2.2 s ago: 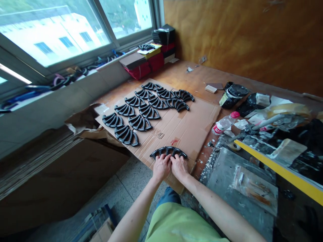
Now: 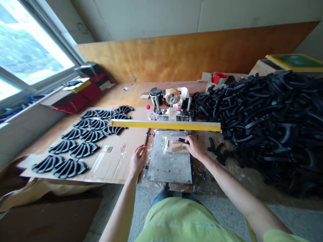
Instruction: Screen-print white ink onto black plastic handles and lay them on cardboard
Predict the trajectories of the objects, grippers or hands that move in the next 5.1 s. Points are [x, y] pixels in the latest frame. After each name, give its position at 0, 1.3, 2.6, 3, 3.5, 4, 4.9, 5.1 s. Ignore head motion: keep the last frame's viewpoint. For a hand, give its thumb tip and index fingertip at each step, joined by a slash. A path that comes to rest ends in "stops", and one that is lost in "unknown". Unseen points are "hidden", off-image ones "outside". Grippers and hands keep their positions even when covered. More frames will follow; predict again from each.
yellow-edged screen printing frame: [167, 124] [172, 147] [173, 157] [174, 144] [173, 129] [173, 129] [175, 131] [173, 149]
small wooden squeegee: [173, 114] [173, 114] [168, 145] [168, 116] stops
black plastic handle: [182, 141] hidden hidden hidden [156, 148] [132, 157] stops
black plastic handle: hidden hidden hidden hidden hidden [205, 146] [173, 143] hidden
left hand: [146, 150]/[147, 148] [139, 133]/[146, 135] [151, 150]/[152, 146] [138, 132]/[145, 131] [161, 149]/[167, 154] [134, 160]/[131, 164] [139, 125]/[144, 125] [138, 135]/[145, 136]

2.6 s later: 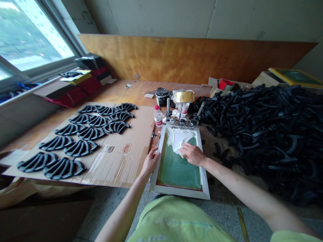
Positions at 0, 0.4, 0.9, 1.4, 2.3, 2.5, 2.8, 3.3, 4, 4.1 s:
yellow-edged screen printing frame: [180, 161] [186, 149] [182, 132] [182, 132] [188, 134] [185, 153] [180, 162] [179, 162] [185, 155] [192, 132]
small wooden squeegee: [181, 149] [183, 119] [183, 119] [183, 119] [183, 119] [183, 119] [182, 127] [185, 145] [184, 120] [184, 120]
black plastic handle: hidden hidden [168, 152] [137, 159] stops
black plastic handle: hidden hidden hidden [212, 151] [182, 147] hidden hidden hidden hidden [183, 147]
left hand: [159, 153]/[159, 149] [153, 134]/[158, 134] [173, 153]/[177, 158] [139, 162]/[136, 166] [156, 126]/[159, 127] [154, 137]/[159, 139] [160, 155]/[157, 148] [160, 155]/[158, 151] [153, 137]/[158, 140] [152, 124]/[157, 124]
right hand: [183, 151]/[180, 151] [200, 122]/[199, 120] [180, 157]/[177, 155] [219, 149]/[213, 148] [188, 151]/[183, 146] [205, 139]/[201, 135] [184, 130]/[182, 123] [186, 147]/[183, 149] [199, 123]/[197, 120] [196, 140]/[195, 135]

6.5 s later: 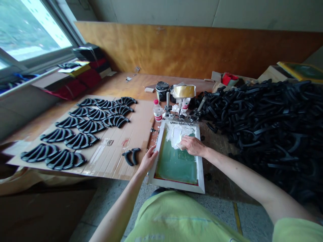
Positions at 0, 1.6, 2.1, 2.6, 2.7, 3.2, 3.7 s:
yellow-edged screen printing frame: [178, 157] [186, 125] [186, 125] [184, 145] [180, 156] stops
small wooden squeegee: [183, 144] [187, 115] [187, 115] [187, 115] [187, 115] [179, 140] [181, 146]
black plastic handle: hidden [228, 163] [185, 143] hidden hidden hidden hidden
left hand: [158, 151]/[157, 146] [124, 157]/[128, 168] [135, 142]/[135, 149] [148, 128]/[157, 131] [154, 141]/[157, 140] [159, 151]/[158, 146] [158, 151]/[157, 146]
right hand: [185, 144]/[182, 146] [228, 159]/[219, 155] [185, 145]/[183, 143] [199, 135]/[194, 132] [202, 127]/[199, 121] [184, 141]/[180, 142] [182, 146]/[178, 146]

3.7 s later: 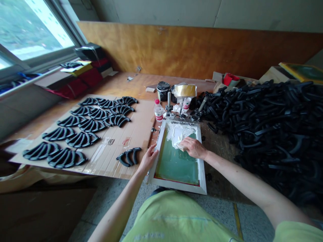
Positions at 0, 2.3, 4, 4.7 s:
yellow-edged screen printing frame: [179, 157] [182, 154] [192, 129] [193, 123]
small wooden squeegee: [182, 145] [183, 112] stops
left hand: [159, 150]/[157, 146] [151, 139]/[157, 140] [150, 118]/[155, 119] [151, 124]/[154, 119]
right hand: [183, 146]/[179, 146] [202, 135]/[199, 133] [199, 132]/[199, 131] [187, 146]/[185, 141]

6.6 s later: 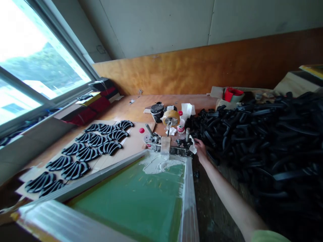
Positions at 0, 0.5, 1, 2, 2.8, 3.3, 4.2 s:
black plastic handle: hidden [145, 206] [143, 212] [146, 212] [148, 211] [147, 212] hidden
small white wiping cloth: [193, 146] [205, 209] [145, 209] [158, 205] [149, 235] [164, 227] hidden
right hand: [193, 144]/[193, 140] [200, 189]/[199, 187] [142, 205]/[147, 204] [158, 205]/[161, 202] [158, 231]/[149, 231] [171, 224]/[169, 223] [210, 161]/[205, 158]

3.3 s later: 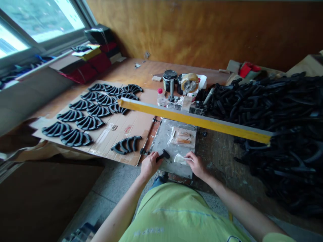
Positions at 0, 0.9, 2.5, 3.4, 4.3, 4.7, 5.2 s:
yellow-edged screen printing frame: [189, 118] [189, 118] [179, 143] [176, 148] [187, 131] [200, 113] [200, 113]
small wooden squeegee: [186, 104] [186, 104] [186, 104] [180, 139] [187, 102] stops
black plastic handle: [163, 155] hidden [115, 150] stops
black plastic handle: hidden hidden hidden hidden hidden [176, 134] [110, 156]
right hand: [187, 158]/[185, 157] [216, 126]/[211, 124] unknown

